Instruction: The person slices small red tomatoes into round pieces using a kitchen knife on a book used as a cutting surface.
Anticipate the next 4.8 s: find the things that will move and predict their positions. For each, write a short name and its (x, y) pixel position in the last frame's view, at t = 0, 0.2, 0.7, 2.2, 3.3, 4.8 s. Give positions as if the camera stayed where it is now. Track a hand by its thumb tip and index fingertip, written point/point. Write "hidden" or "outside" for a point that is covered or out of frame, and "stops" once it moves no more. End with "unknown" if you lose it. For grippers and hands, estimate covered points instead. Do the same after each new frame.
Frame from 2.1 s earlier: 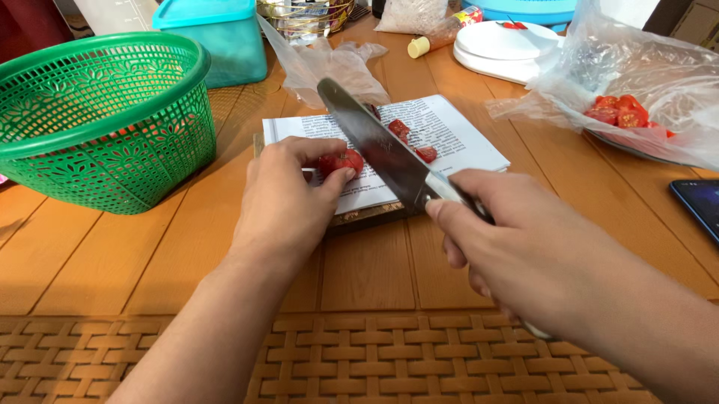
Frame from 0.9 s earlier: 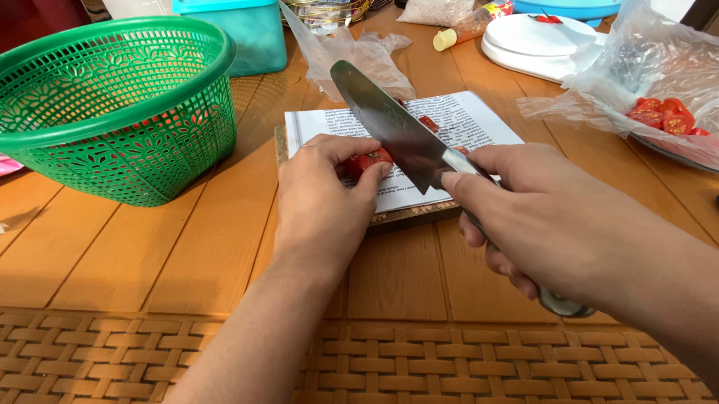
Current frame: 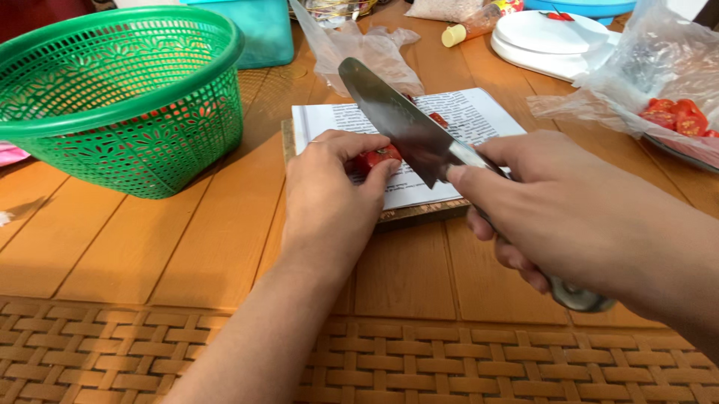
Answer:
steel kitchen knife: (436, 154) (449, 166) (450, 172) (472, 189) (453, 176) (421, 151)
small red tomato with stem scar: (377, 159) (376, 161) (364, 161) (362, 155) (369, 163) (370, 162)
left hand: (391, 164)/(384, 147) (389, 167)/(380, 148) (377, 164)/(370, 143) (376, 161)/(350, 136) (382, 166)/(365, 149) (383, 165)/(368, 151)
right hand: (463, 181)/(476, 209) (459, 191)/(478, 219) (465, 206)/(487, 229) (495, 224)/(515, 243) (470, 214)/(477, 188) (440, 184)/(463, 214)

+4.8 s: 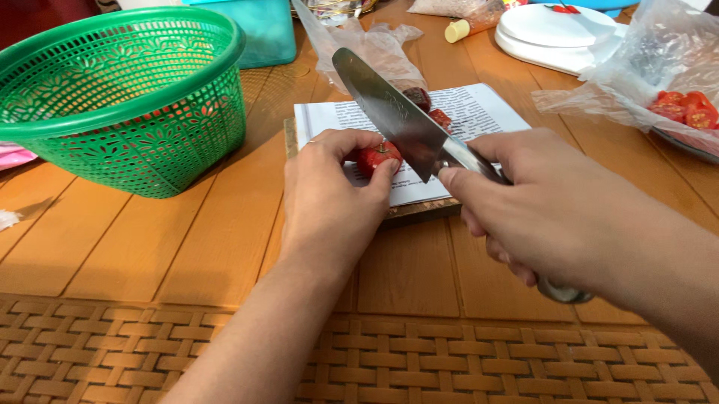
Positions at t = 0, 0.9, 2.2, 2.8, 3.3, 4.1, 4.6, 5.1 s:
steel kitchen knife: (431, 147) (433, 150) (462, 178) (456, 172) (461, 174) (463, 168) (464, 174) (469, 175)
right hand: (450, 180)/(474, 211) (454, 187)/(479, 220) (473, 205)/(518, 244) (475, 202)/(513, 238) (483, 205)/(519, 239) (489, 201)/(521, 237) (485, 206)/(520, 239) (485, 204)/(522, 233)

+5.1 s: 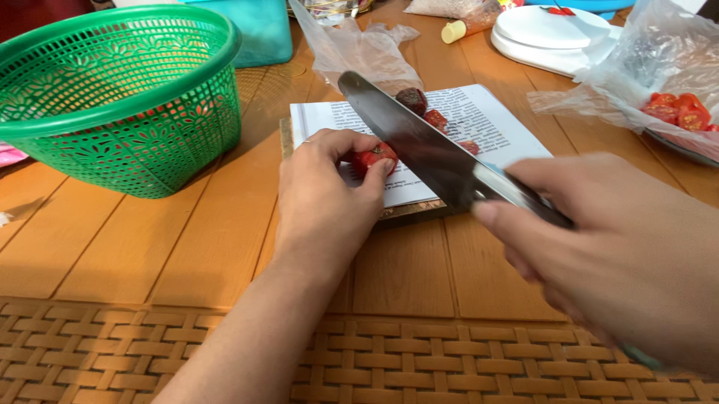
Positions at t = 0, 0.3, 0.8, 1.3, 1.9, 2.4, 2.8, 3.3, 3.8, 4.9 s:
steel kitchen knife: (458, 176) (440, 157) (441, 162) (443, 166) (440, 162) (432, 164) (440, 182) (449, 185) (476, 208) (543, 248)
right hand: (474, 206)/(511, 234) (465, 193)/(486, 219) (467, 196)/(491, 224) (466, 202)/(504, 245) (460, 196)/(491, 236) (451, 194)/(480, 235) (461, 220)/(502, 256) (466, 222)/(508, 259) (493, 245)/(537, 281) (594, 304)/(609, 302)

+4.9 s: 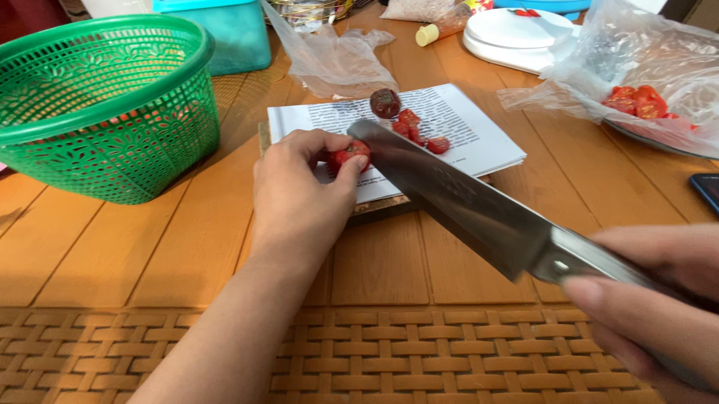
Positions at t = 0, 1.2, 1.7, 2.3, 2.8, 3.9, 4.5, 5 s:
steel kitchen knife: (522, 239) (596, 269) (551, 243) (538, 240) (446, 193) (422, 175) (417, 175) (422, 184)
right hand: (571, 291)/(586, 289) (632, 305)/(640, 295) (617, 294)/(623, 288) (601, 294)/(611, 290) (480, 234)/(512, 261) (448, 213)/(484, 244) (440, 214)/(475, 244) (445, 220)/(485, 255)

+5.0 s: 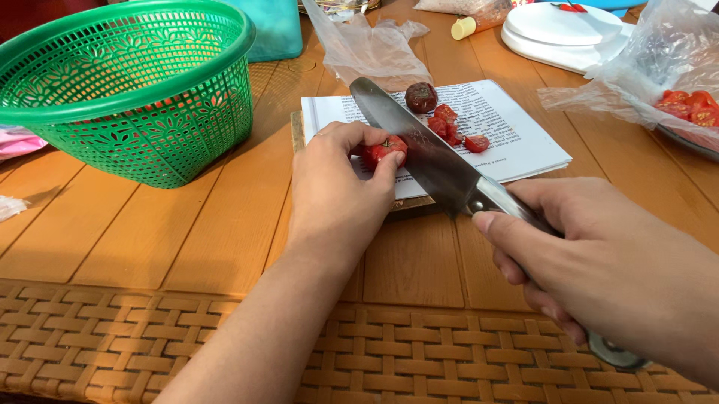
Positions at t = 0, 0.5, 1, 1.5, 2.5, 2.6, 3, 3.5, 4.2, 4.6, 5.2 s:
steel kitchen knife: (463, 185) (461, 180) (471, 191) (493, 208) (521, 215) (527, 211) (563, 216) (605, 197) (473, 167) (469, 165) (450, 150)
right hand: (486, 223)/(526, 262) (483, 219)/(521, 254) (491, 229)/(520, 265) (510, 245)/(546, 274) (553, 254)/(578, 273) (566, 247)/(574, 265) (638, 249)/(583, 271) (671, 231)/(602, 255) (507, 213)/(536, 238) (502, 210)/(541, 246) (473, 192)/(503, 224)

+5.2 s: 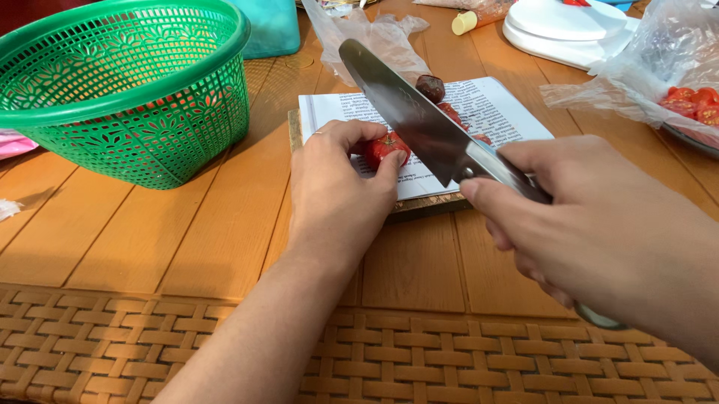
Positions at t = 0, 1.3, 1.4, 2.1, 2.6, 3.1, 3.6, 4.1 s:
steel kitchen knife: (453, 148) (450, 148) (440, 140) (472, 163) (472, 162) (467, 159) (468, 162) (462, 159)
right hand: (476, 192)/(507, 224) (476, 193)/(507, 226) (467, 185)/(491, 215) (489, 202)/(531, 240) (491, 200)/(536, 239) (485, 199)/(527, 242) (483, 201)/(520, 246) (487, 201)/(526, 243)

